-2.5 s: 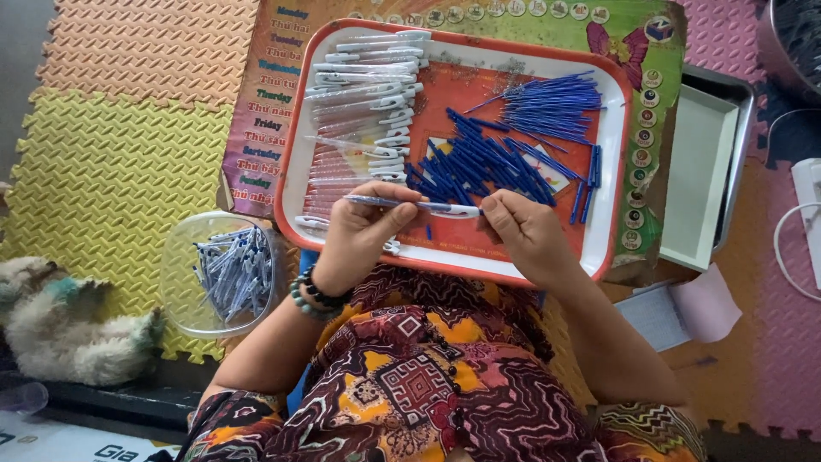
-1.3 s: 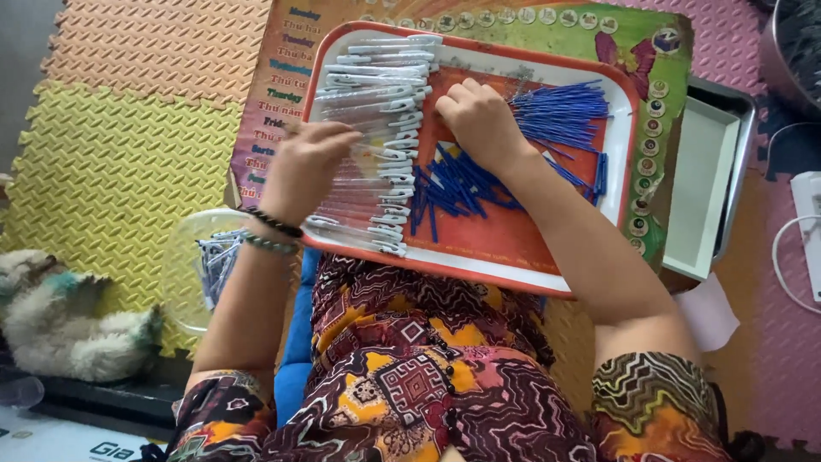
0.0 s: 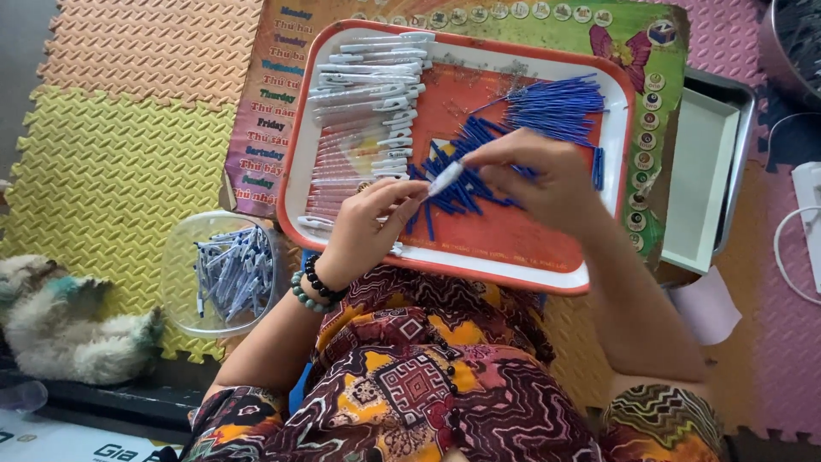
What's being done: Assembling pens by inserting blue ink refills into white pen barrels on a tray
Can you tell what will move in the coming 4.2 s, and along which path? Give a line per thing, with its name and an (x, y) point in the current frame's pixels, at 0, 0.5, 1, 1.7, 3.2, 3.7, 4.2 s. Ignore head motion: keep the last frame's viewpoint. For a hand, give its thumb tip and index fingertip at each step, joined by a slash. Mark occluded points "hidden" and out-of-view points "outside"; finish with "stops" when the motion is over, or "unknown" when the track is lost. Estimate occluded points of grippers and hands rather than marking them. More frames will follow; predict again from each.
white and clear pen barrel: (423, 196) (425, 192) (426, 204) (433, 215) (432, 221) stops
thin blue ink refill: hidden (532, 156) (500, 174) (486, 171) hidden hidden hidden
left hand: (418, 199)/(427, 184) (418, 209)/(428, 186) (421, 213)/(436, 191) (421, 223)/(439, 196) (417, 228)/(444, 205) (423, 230)/(443, 212) (427, 232)/(445, 217)
right hand: (475, 167)/(467, 158) (550, 168)/(552, 164) (518, 173)/(515, 170) (504, 184)/(505, 160) (505, 186)/(499, 182) (497, 212)/(499, 211) (494, 210)/(491, 203)

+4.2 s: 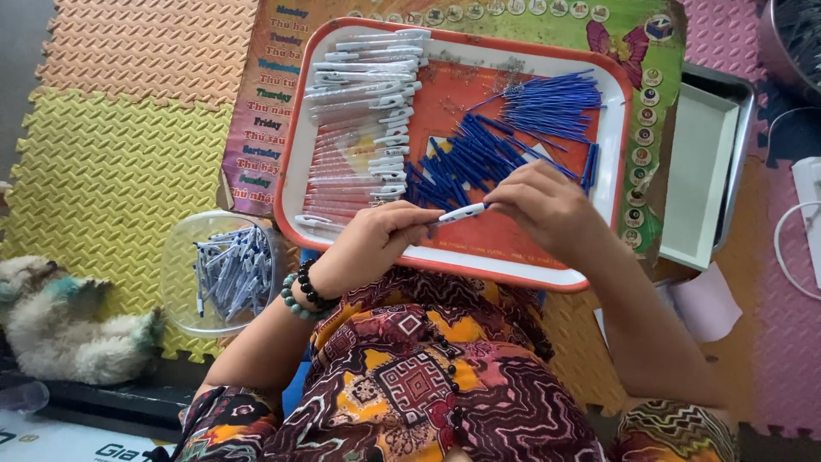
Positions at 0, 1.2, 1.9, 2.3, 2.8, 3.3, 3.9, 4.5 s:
white and clear pen barrel: hidden hidden hidden (362, 104) (441, 200) (432, 210) (421, 198) (421, 205)
thin blue ink refill: hidden hidden hidden hidden hidden hidden (539, 160) (508, 183)
left hand: (423, 229)/(442, 214) (190, 257)/(198, 254) (344, 113)/(354, 83) (343, 121)/(349, 100) (432, 210)/(444, 199) (425, 221)/(439, 203) (405, 213)/(425, 188) (405, 219)/(426, 196)
right hand: (491, 207)/(488, 199) (465, 98)/(466, 95) (487, 140)/(485, 127) (510, 157)/(513, 141) (480, 174)/(492, 161) (513, 171)/(515, 158) (547, 171)/(548, 171) (543, 180)/(538, 177)

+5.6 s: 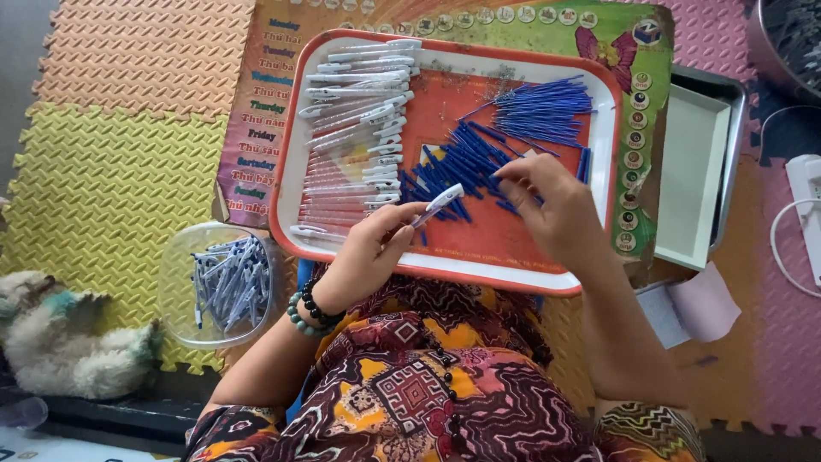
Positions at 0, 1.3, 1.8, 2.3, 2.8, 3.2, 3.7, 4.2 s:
white and clear pen barrel: (421, 217) (420, 225) (427, 228) (426, 226) (429, 228) (423, 224) (175, 230) hidden
blue plastic pen plunger: (500, 175) (484, 200) (483, 211) hidden hidden hidden hidden hidden
left hand: (407, 228)/(426, 205) (407, 236)/(429, 217) (410, 235)/(431, 220) (410, 232)/(425, 219) (412, 233)/(427, 223) (409, 235)/(423, 222) (184, 235)/(181, 230) (187, 160)/(183, 144)
right hand: (500, 183)/(496, 175) (497, 197)/(497, 191) (483, 218)/(480, 207) (481, 209)/(480, 209) (486, 201)/(496, 227) (483, 193)/(489, 225) (485, 127)/(488, 123) (451, 112)/(451, 113)

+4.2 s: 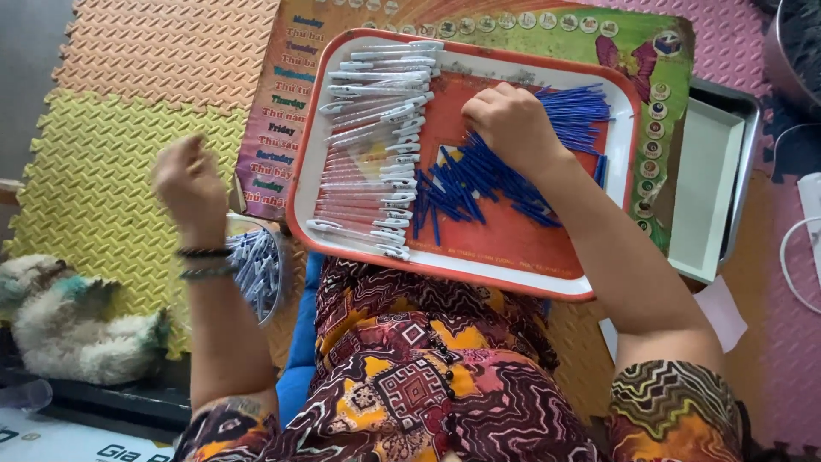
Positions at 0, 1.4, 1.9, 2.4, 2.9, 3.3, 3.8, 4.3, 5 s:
white and clear pen barrel: hidden (442, 211) (433, 217) (429, 217) (432, 212) (437, 213) (445, 212) (461, 202) (437, 224)
thin blue ink refill: hidden hidden hidden (553, 160) (502, 191) (495, 183) hidden hidden hidden
left hand: (206, 151)/(203, 135) (449, 211)/(456, 193) (444, 216)/(453, 196) (435, 204)/(444, 174) (438, 212)/(450, 187) (439, 218)/(460, 191) (440, 219)/(461, 198) (462, 202)/(481, 177) (438, 229)/(452, 203)
right hand: (469, 115)/(469, 115) (474, 192)/(488, 184) (535, 182)/(536, 176) (564, 178)/(567, 177) (537, 195)/(534, 189) (537, 159)/(522, 165) (491, 185)/(490, 181) (505, 162)/(506, 156) (499, 202)/(494, 196)

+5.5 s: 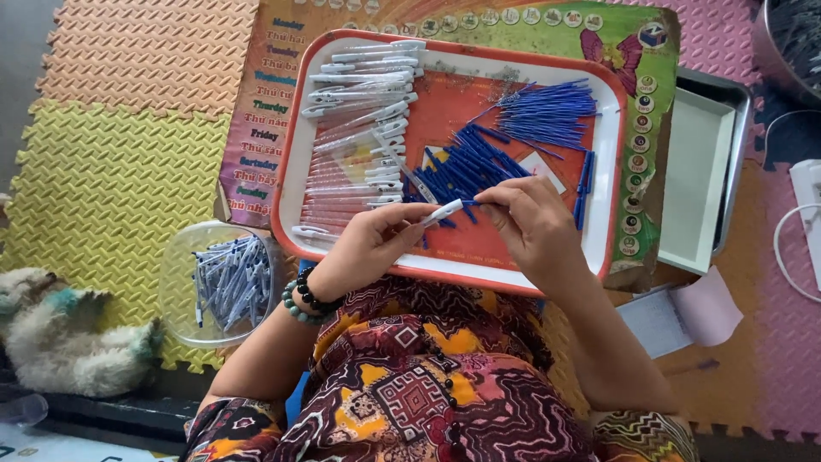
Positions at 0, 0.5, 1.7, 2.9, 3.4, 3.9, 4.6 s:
white and clear pen barrel: (421, 223) (417, 226) (428, 229) (443, 213) stops
blue plastic pen plunger: (475, 201) (479, 203) hidden hidden hidden (499, 199) hidden
right hand: (487, 204)/(478, 195) (478, 208)/(475, 183) (481, 218)/(489, 226) (504, 195)/(495, 194) (510, 190)/(502, 214) (506, 198)/(501, 192) (506, 194)/(505, 213)

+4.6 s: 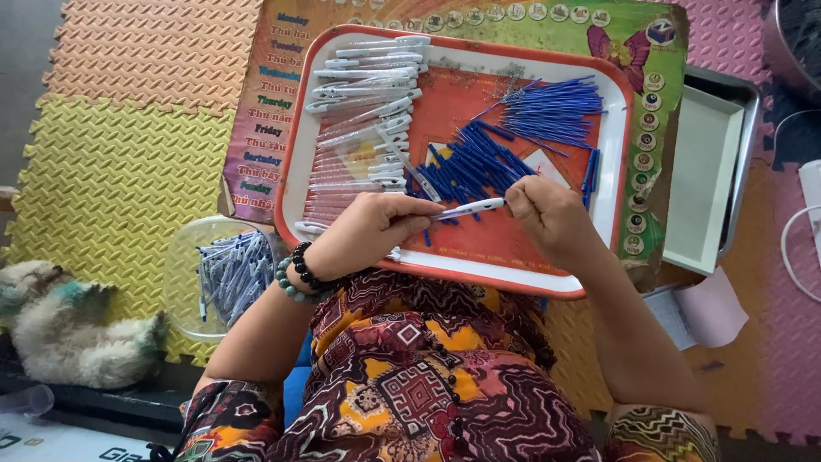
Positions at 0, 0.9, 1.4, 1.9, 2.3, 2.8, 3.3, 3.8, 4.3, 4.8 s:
white and clear pen barrel: (412, 168) (412, 168) (412, 168) (412, 168) (412, 168) (412, 168) (412, 168) (412, 168) (445, 184) (446, 190)
left hand: (426, 223)/(441, 209) (432, 228)/(446, 212) (425, 221)/(440, 207) (423, 224)/(438, 207) (428, 226)/(444, 210) (258, 199)/(268, 170) (189, 275)/(188, 256) (388, 154)/(412, 153) (431, 192)/(449, 172) (440, 198)/(451, 176)
right hand: (512, 192)/(510, 211) (510, 178)/(518, 225) (512, 183)/(505, 190) (509, 192)/(501, 203) (515, 185)/(508, 218) (553, 160)/(561, 161) (489, 125)/(491, 118) (463, 124)/(472, 118) (509, 148)/(523, 136) (499, 141)/(514, 135)

